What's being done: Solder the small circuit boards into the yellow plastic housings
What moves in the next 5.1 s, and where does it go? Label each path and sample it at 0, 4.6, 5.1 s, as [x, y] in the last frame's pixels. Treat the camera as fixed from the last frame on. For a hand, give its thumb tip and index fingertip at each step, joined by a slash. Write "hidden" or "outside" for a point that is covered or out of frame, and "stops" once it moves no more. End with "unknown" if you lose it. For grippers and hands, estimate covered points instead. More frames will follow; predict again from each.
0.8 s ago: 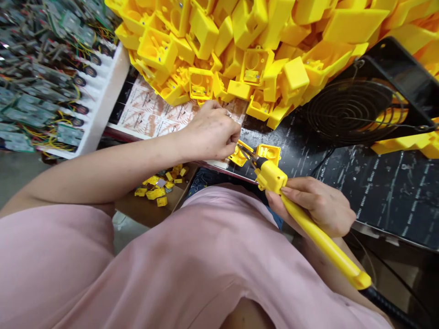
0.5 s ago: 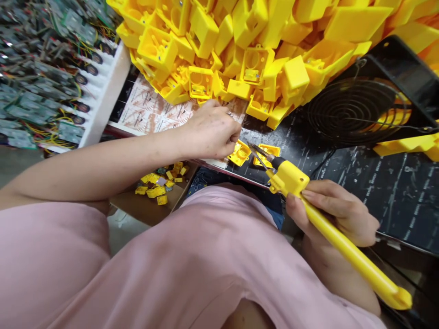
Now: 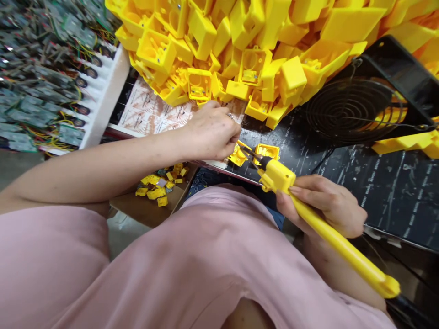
yellow soldering gun: [291, 192] [304, 197] [312, 201]
right hand: [270, 191]/[289, 198] [285, 197]/[304, 202] [305, 205]/[311, 210]

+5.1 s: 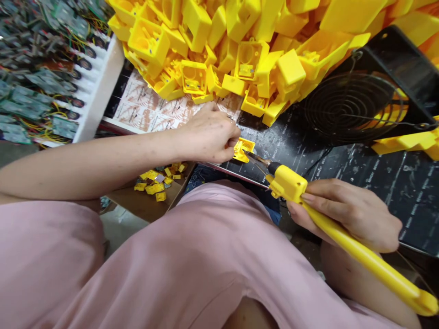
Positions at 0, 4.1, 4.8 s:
yellow soldering gun: [304, 200] [387, 146] [319, 115]
left hand: [229, 146]/[225, 147] [182, 167]/[203, 153] [205, 115]/[218, 111]
right hand: [296, 204]/[303, 209] [307, 156]/[324, 144] [277, 135]/[284, 126]

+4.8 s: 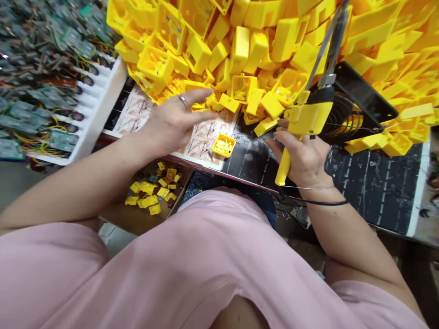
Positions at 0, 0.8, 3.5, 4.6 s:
yellow soldering gun: [302, 123] [299, 126] hidden [338, 177]
yellow plastic housing: [224, 145] [226, 154] stops
yellow plastic housing: hidden [261, 162] hidden [251, 159]
left hand: [207, 125]/[217, 121] [221, 158]/[236, 147] [43, 27]/[39, 18] [213, 147]/[213, 151]
right hand: [269, 141]/[274, 133] [265, 149]/[268, 133] unknown

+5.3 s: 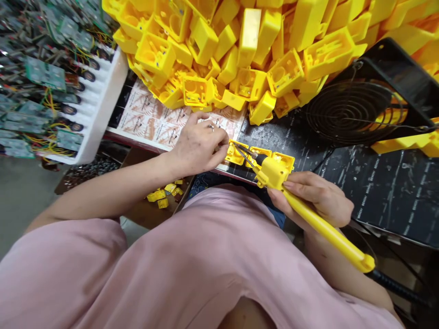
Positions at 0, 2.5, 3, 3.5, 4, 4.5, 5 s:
yellow soldering gun: [285, 186] hidden hidden hidden [291, 149] [280, 146] [287, 166]
yellow plastic housing: [283, 163] [283, 163] [283, 163] [278, 164] [273, 166] [277, 165] [281, 165]
small wired circuit board: hidden hidden [52, 87] [228, 113] [228, 157] hidden hidden
left hand: [225, 142]/[223, 145] [230, 152]/[229, 149] [14, 57]/[9, 55] [203, 136]/[206, 142] [237, 136]/[226, 127] [240, 140]/[244, 142] [240, 147]/[239, 151]

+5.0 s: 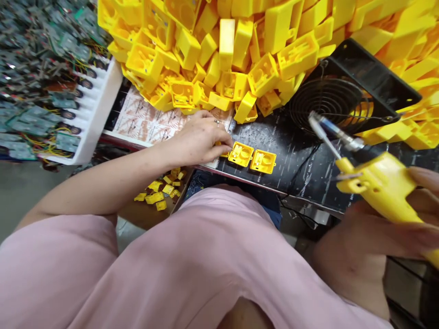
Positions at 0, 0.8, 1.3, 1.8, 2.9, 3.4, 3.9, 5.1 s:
yellow soldering gun: [269, 161] [283, 199] [284, 197] [301, 194] [283, 189] [322, 187] hidden [293, 154]
yellow plastic housing: [241, 154] [241, 154] [241, 154] [241, 154] [241, 154] [241, 154] [241, 154] [220, 143]
left hand: [228, 146]/[228, 150] [229, 150]/[224, 154] [230, 150]/[224, 154] [232, 149]/[228, 154] [234, 144]/[231, 145] [233, 144]/[229, 144] [233, 142]/[229, 144] [216, 148]/[220, 133]

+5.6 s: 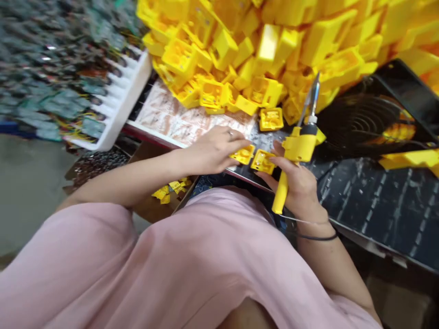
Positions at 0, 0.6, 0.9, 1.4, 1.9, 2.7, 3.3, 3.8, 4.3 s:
yellow soldering gun: [297, 151] [272, 143] [281, 141] [275, 145] [338, 173] [336, 192] [288, 190] [312, 193] [307, 190]
small wired circuit board: hidden [100, 128] [60, 116] hidden hidden hidden hidden hidden hidden
left hand: [241, 161]/[251, 144] [87, 127]/[90, 118] [62, 115]/[62, 111] unknown
right hand: [264, 174]/[271, 161] [249, 165]/[248, 153] [248, 166]/[252, 152] [251, 166]/[252, 155] [317, 195]/[399, 155] [323, 190]/[365, 177] [275, 189]/[289, 195] [291, 191]/[306, 199] [289, 188]/[302, 199]

